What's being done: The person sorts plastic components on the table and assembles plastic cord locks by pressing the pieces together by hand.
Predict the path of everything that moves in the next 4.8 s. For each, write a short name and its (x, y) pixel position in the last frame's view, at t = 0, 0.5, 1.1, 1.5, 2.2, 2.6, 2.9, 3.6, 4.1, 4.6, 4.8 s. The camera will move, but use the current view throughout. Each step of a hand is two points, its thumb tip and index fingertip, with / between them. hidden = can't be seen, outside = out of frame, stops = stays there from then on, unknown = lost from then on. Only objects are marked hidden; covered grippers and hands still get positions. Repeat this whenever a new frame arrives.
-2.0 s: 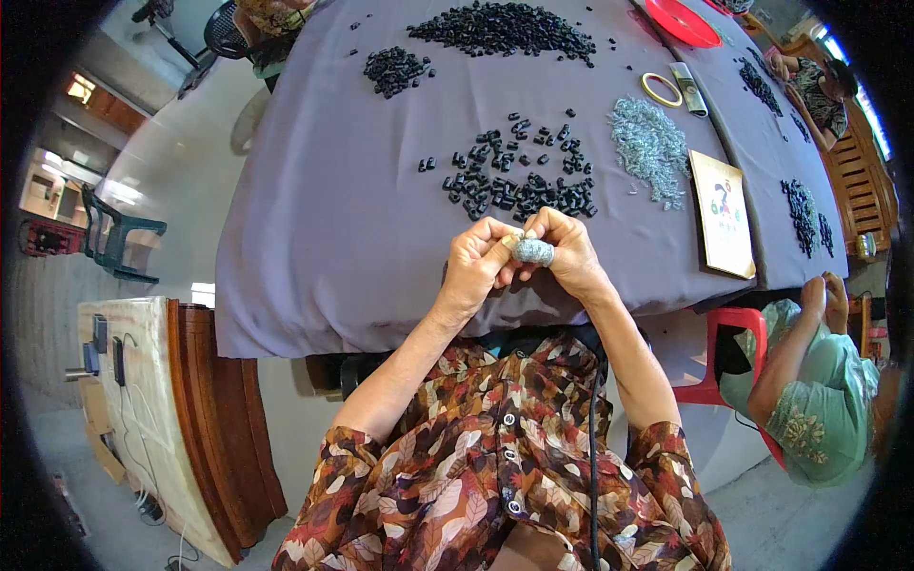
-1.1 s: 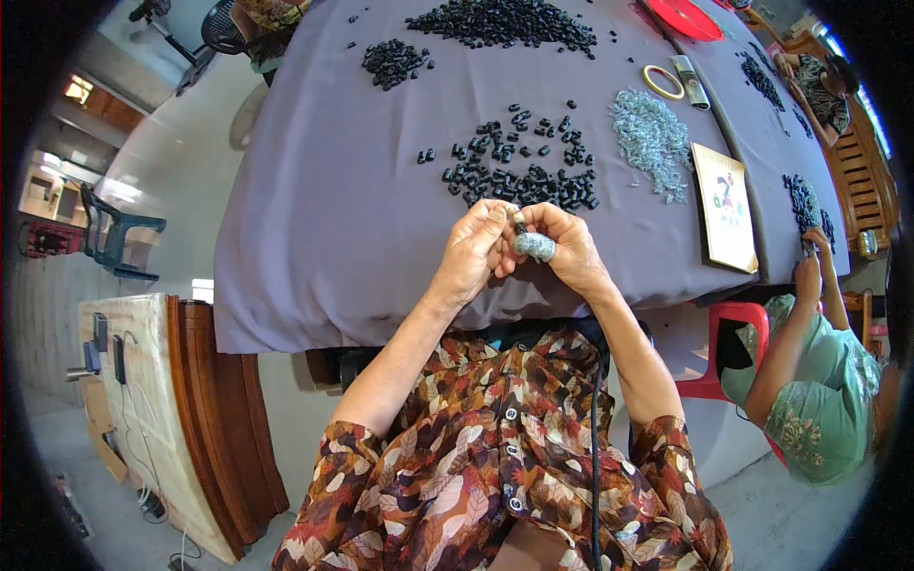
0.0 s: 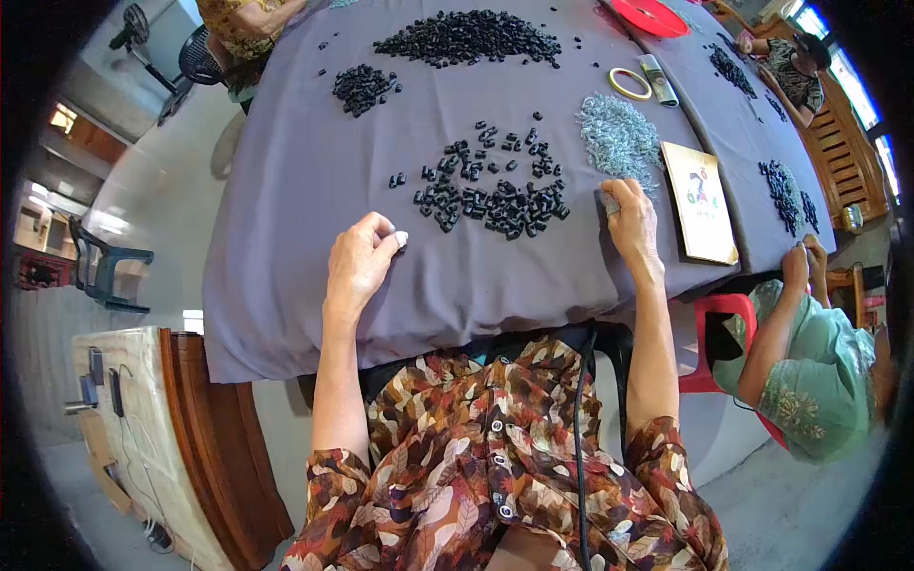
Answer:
left hand: (395, 231)/(389, 235) outside outside outside (426, 239)/(429, 228) (391, 234)/(395, 228) (456, 213)/(462, 204) (483, 230)/(501, 211) (478, 233)/(487, 218) (440, 234)/(444, 210) (468, 233)/(444, 187)
right hand: (614, 203)/(606, 186) (614, 203)/(610, 189) (610, 201)/(608, 193) (601, 202)/(598, 187) (604, 196)/(602, 185) (600, 197)/(599, 185) (596, 200)/(592, 189) stops

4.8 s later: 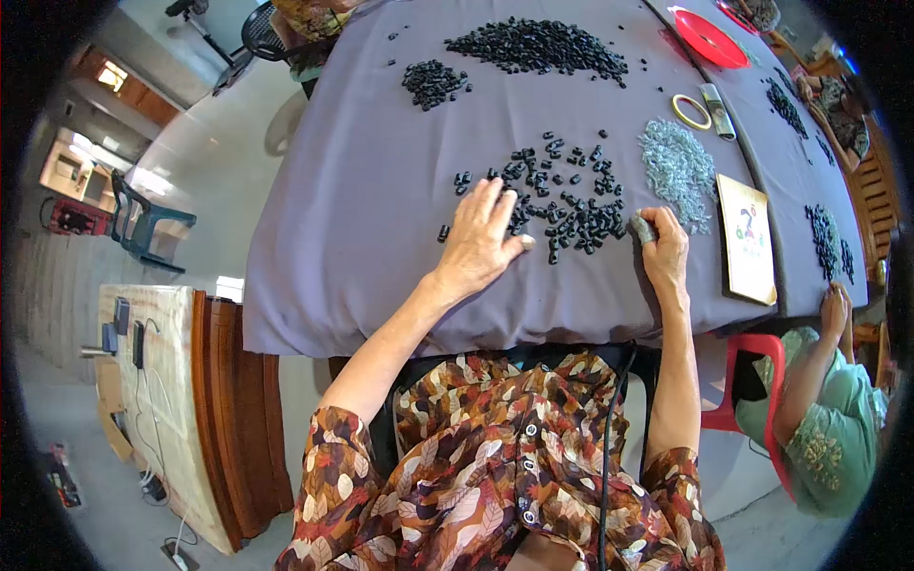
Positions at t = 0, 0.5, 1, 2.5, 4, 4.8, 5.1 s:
pile of black plastic parts: (560, 197) (552, 198) (561, 194) (557, 194) (542, 195) stops
left hand: (528, 240)/(509, 192) (456, 225)/(454, 194) (529, 236)/(510, 183) (589, 250)/(579, 187) (632, 247)/(631, 188) (616, 265)/(619, 220) (643, 270)/(651, 224)
right hand: (646, 226)/(646, 216) (644, 224)/(644, 216) (644, 227)/(644, 217) (644, 224)/(644, 216) (637, 229)/(640, 218) (654, 219)/(657, 211) (667, 217)/(671, 208)

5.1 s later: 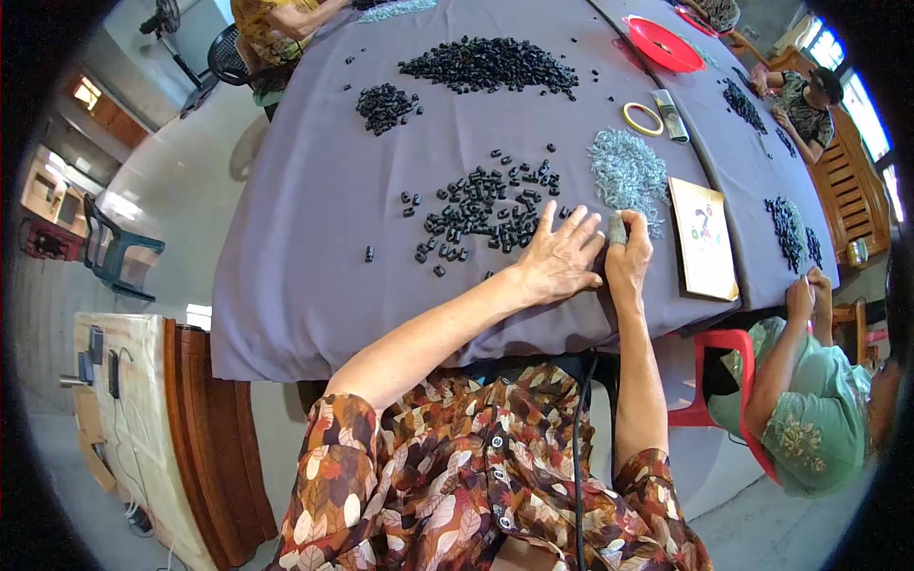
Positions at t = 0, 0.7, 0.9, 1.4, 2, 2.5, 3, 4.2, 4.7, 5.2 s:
left hand: (595, 278)/(600, 233) (582, 188)/(570, 150) (576, 190)/(556, 161) (548, 241)/(528, 194) (503, 288)/(481, 235) (462, 266)/(444, 219) (439, 273)/(423, 233) (426, 198)/(413, 173) (497, 247)/(482, 230) (488, 248)/(485, 240)

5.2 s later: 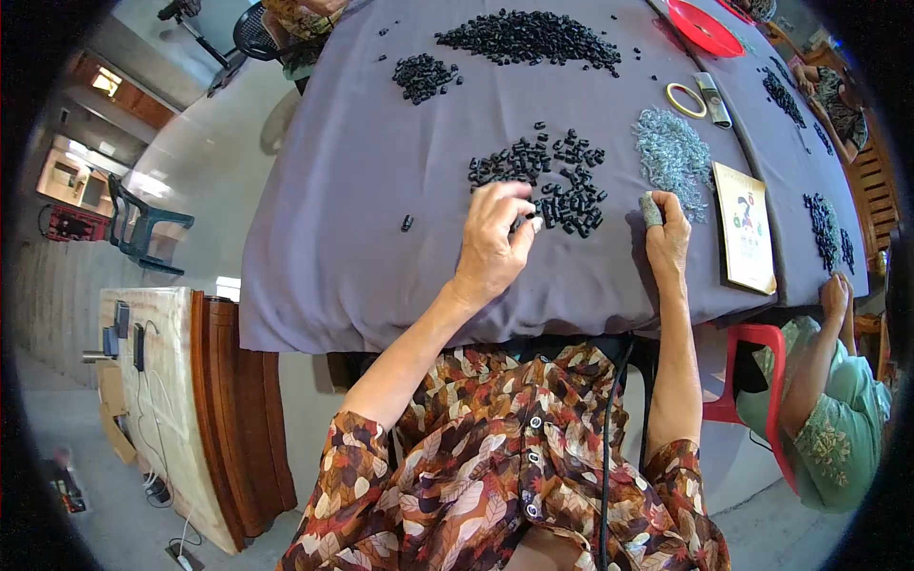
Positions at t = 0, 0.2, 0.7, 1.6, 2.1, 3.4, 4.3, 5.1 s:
pile of black plastic parts: (543, 180) (535, 183) (535, 183) (535, 183) (535, 183) (523, 182) (531, 184) (532, 185)
black plastic cord lock body: (531, 214) (533, 243) (524, 252) (528, 261) (528, 250) stops
left hand: (533, 221)/(531, 212) (536, 248)/(532, 241) (524, 259)/(524, 249) (527, 263)/(530, 253) (525, 257)/(528, 245) stops
right hand: (650, 204)/(651, 197) (636, 202)/(640, 199) (548, 251)/(549, 241) (534, 261)/(546, 257) (547, 249)/(552, 241) (560, 183)/(545, 162) (602, 233)/(591, 210) (588, 230)/(585, 202)

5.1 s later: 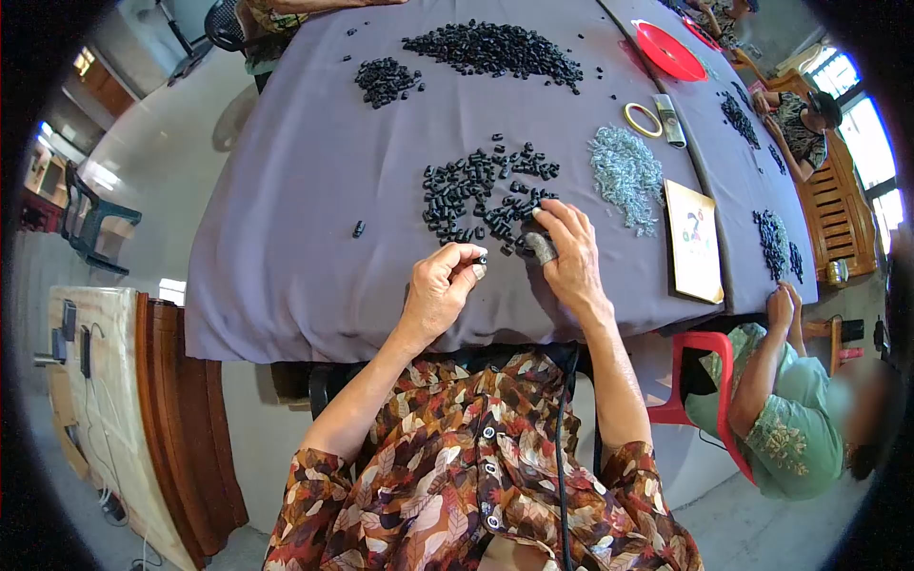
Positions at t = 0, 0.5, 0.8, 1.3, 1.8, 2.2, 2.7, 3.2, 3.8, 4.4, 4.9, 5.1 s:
right hand: (541, 241)/(540, 214) (520, 254)/(537, 211) (527, 257)/(543, 217) (504, 246)/(507, 211) (545, 236)/(528, 219) (532, 217)/(517, 205) (550, 216)/(546, 204) (523, 248)/(520, 243) (507, 261)/(501, 252) (501, 264)/(498, 257) stops

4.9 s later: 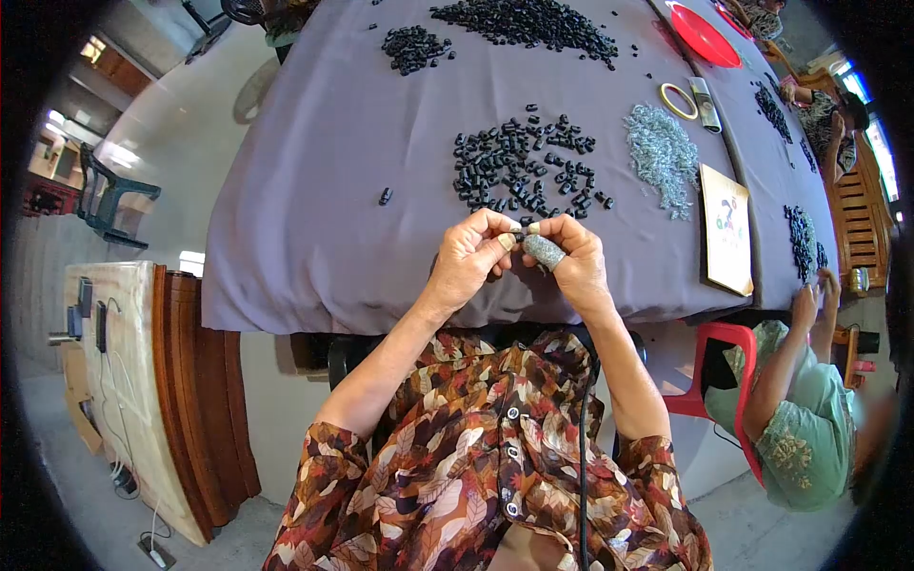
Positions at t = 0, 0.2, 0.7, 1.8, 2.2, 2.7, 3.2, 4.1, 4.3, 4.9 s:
black plastic cord lock body: (517, 236) (519, 237) (520, 244) (521, 256) (523, 254) (526, 248) hidden hidden hidden hidden
left hand: (510, 235)/(515, 233) (512, 237)/(515, 233) (516, 243)/(519, 241) (522, 256)/(524, 257) (521, 256)/(523, 251) (512, 236)/(512, 232) (519, 241)/(517, 236) (519, 245)/(519, 242) (509, 237)/(509, 235) (399, 193)/(399, 189)
right hand: (534, 240)/(530, 233) (533, 241)/(529, 235) (530, 248)/(535, 245) (525, 257)/(543, 255) (522, 254)/(539, 251) (517, 260)/(522, 242) (513, 261)/(524, 245) (643, 195)/(646, 188) (645, 200)/(647, 191) (641, 206)/(644, 196)

